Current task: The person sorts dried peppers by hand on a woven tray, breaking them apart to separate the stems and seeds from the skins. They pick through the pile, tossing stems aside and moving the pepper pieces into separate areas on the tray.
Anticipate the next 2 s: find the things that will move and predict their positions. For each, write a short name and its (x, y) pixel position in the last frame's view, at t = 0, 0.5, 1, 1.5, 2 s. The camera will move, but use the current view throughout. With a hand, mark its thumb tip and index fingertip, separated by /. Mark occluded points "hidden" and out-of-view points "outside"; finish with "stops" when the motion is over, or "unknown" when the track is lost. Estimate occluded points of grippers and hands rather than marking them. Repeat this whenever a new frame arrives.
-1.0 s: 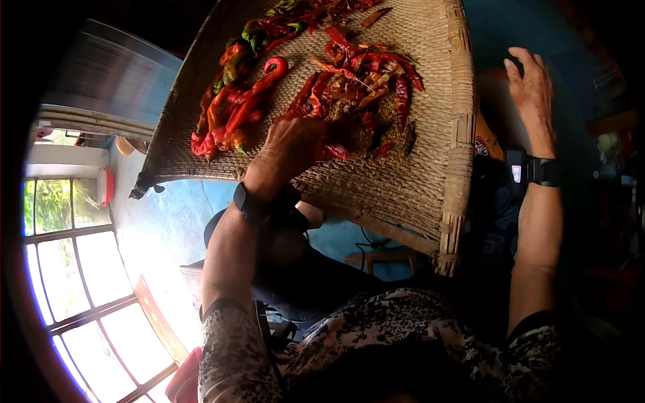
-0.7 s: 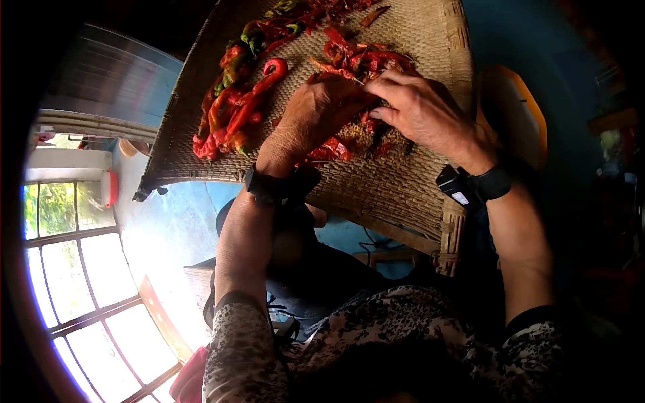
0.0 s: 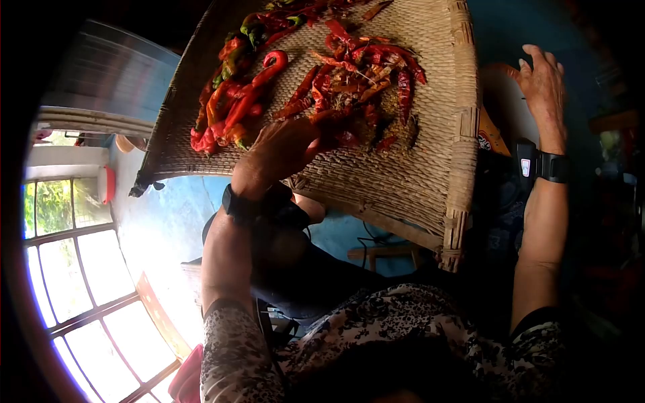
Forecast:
curved dried red pepper: hidden hidden (480, 58) (516, 42) hidden
left hand: (317, 146)/(312, 141) (384, 89)/(383, 82) (367, 97)/(362, 90) (406, 110)/(417, 96) (399, 116)/(408, 111)
right hand: (527, 56)/(528, 47) (389, 91)/(395, 82) (505, 50)/(501, 43) (538, 43)/(531, 37) (430, 85)/(420, 81)

